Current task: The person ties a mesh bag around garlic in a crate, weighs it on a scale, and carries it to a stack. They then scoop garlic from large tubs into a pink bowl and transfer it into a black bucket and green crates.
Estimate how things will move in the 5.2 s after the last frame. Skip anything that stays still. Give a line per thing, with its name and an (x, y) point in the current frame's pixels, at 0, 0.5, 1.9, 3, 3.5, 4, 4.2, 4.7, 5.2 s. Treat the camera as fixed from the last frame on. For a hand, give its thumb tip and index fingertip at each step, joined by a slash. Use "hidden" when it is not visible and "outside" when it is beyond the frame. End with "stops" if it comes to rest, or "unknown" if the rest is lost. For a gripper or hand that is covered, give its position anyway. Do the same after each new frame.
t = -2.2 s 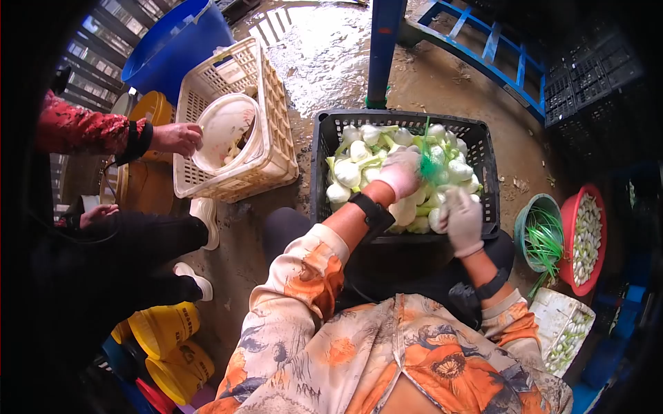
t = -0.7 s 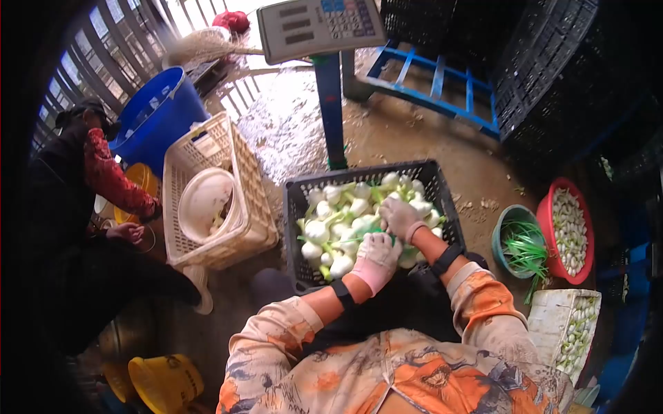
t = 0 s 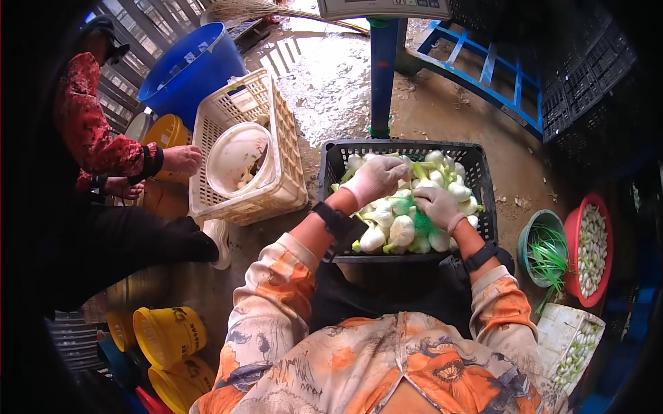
left hand: (405, 169)/(405, 178) (423, 198)/(423, 192) (384, 205)/(383, 204) (422, 202)/(423, 191) (420, 199)/(419, 201) (415, 190)/(418, 190) (414, 195)/(415, 197) (352, 181)/(339, 166) (330, 194)/(330, 195)
right hand: (417, 200)/(413, 198) (426, 192)/(423, 198) (445, 199)/(450, 197) (429, 193)/(426, 193) (425, 195)/(419, 188) (427, 193)/(423, 191) (425, 195)/(423, 191) (490, 197)/(498, 184) (485, 194)/(492, 195)

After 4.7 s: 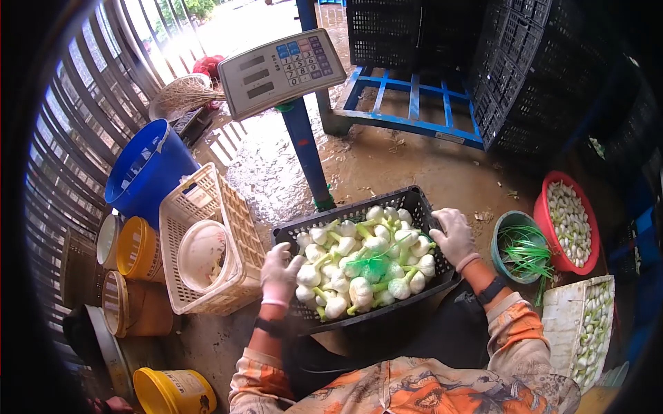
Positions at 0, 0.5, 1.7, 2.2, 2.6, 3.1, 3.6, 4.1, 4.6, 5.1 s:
black crate of garlic: (363, 261) (364, 263) (481, 138) (468, 30) (434, 50) (440, 72) (443, 99) (445, 97) (445, 95) (448, 90)
left hand: (300, 260)/(286, 250) (289, 275)/(290, 275) (398, 141)/(399, 160) outside (400, 26)/(400, 31) (439, 78)/(436, 82) (458, 108)/(456, 112) (462, 105)/(462, 109) (462, 106)/(464, 110) (414, 74)/(413, 82)
right hand: (433, 233)/(438, 217) (433, 229)/(441, 227) (538, 89)/(540, 90) (497, 18)/(499, 20) (463, 36)/(466, 37) (448, 50)/(450, 51) (447, 75)/(446, 71) (445, 74)/(446, 71) (445, 74)/(445, 71) (463, 84)/(461, 89)

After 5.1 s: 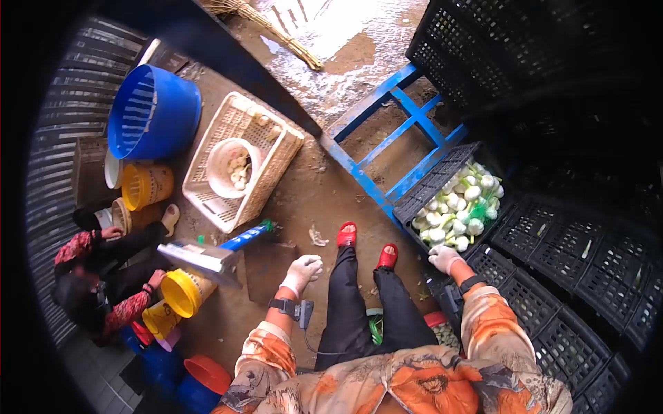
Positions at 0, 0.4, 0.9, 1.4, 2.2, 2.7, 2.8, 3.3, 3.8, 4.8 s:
left hand: (321, 263)/(322, 260) (276, 407)/(278, 402) outside outside outside outside outside outside/(273, 411) (281, 399)/(281, 396) outside
right hand: (431, 256)/(431, 251) (387, 304)/(387, 298) (326, 313)/(332, 309) (235, 358)/(239, 356) (186, 388)/(184, 386) (200, 402)/(200, 400) (205, 405)/(206, 404) outside outside outside

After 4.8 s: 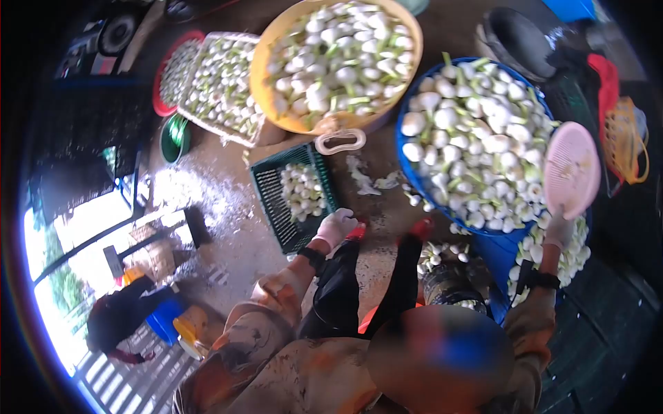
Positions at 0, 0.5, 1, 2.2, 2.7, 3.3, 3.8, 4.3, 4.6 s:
pink colander with handle: (572, 170) (509, 207) (512, 246) (493, 198) (496, 195) (521, 207) (474, 216) (313, 170) (368, 191)
left hand: (354, 221)/(349, 214) (481, 230)/(479, 232) (461, 221)/(458, 215) (461, 163)/(447, 154) (488, 174)/(466, 156) (529, 196)/(512, 170) (452, 228)/(425, 193) (296, 244)/(290, 240) (306, 258)/(304, 254)
right hand: (560, 204)/(565, 212) (494, 245)/(489, 243) (500, 279)/(504, 275) (491, 222)/(490, 226) (495, 217)/(495, 222) (520, 239)/(517, 241) (456, 269)/(463, 255) (322, 201)/(338, 181) (379, 229)/(390, 208)

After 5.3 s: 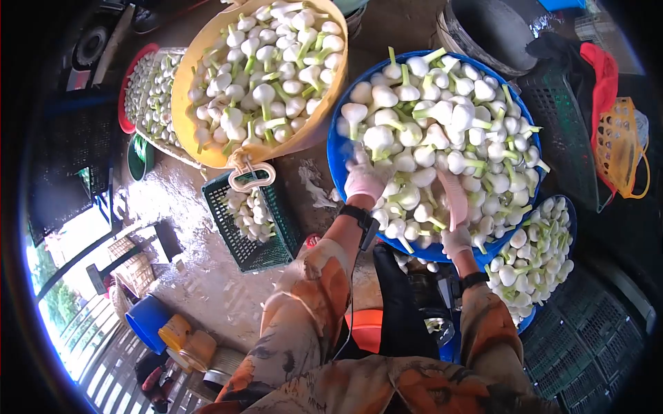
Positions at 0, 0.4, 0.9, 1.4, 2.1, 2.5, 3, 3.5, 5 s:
pink colander with handle: (448, 199) (443, 203) (462, 207) (417, 262) (234, 212) (274, 231) (334, 255) (328, 254) (312, 255)
left hand: (393, 168)/(355, 146) (414, 184)/(381, 180) (430, 182)/(416, 178) (380, 239)/(360, 223) (241, 280)/(241, 276) (223, 250)/(225, 248) (230, 195)/(230, 201) (253, 189)/(252, 183) (210, 215)/(211, 214)
right hand: (443, 232)/(462, 223) (441, 225)/(440, 227) (468, 243)/(466, 252) (418, 301)/(416, 304) (249, 237)/(260, 220) (287, 260)/(294, 247) (339, 282)/(342, 281) (334, 280)/(339, 277) (324, 284)/(327, 283)

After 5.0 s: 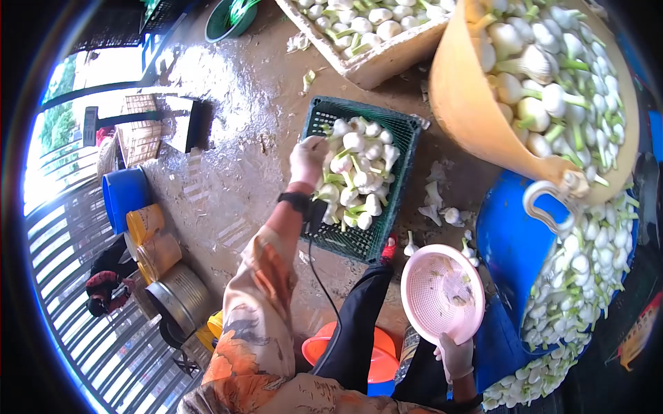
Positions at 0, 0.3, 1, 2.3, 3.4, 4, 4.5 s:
pink colander with handle: (442, 294) (537, 337) (562, 293) (599, 354) (449, 202) (570, 345) (563, 312)
left hand: (321, 147)/(322, 146) (250, 239)/(231, 216) (579, 257)/(574, 223) (607, 340)/(604, 315) (322, 270)/(315, 254) (399, 206)/(398, 198) (523, 261)/(524, 251)
right hand: (443, 336)/(445, 335) (518, 377)/(516, 377) (546, 310)/(543, 308) (577, 382)/(570, 386) (443, 262)/(449, 268) (538, 373)/(535, 372) (552, 334)/(556, 331)

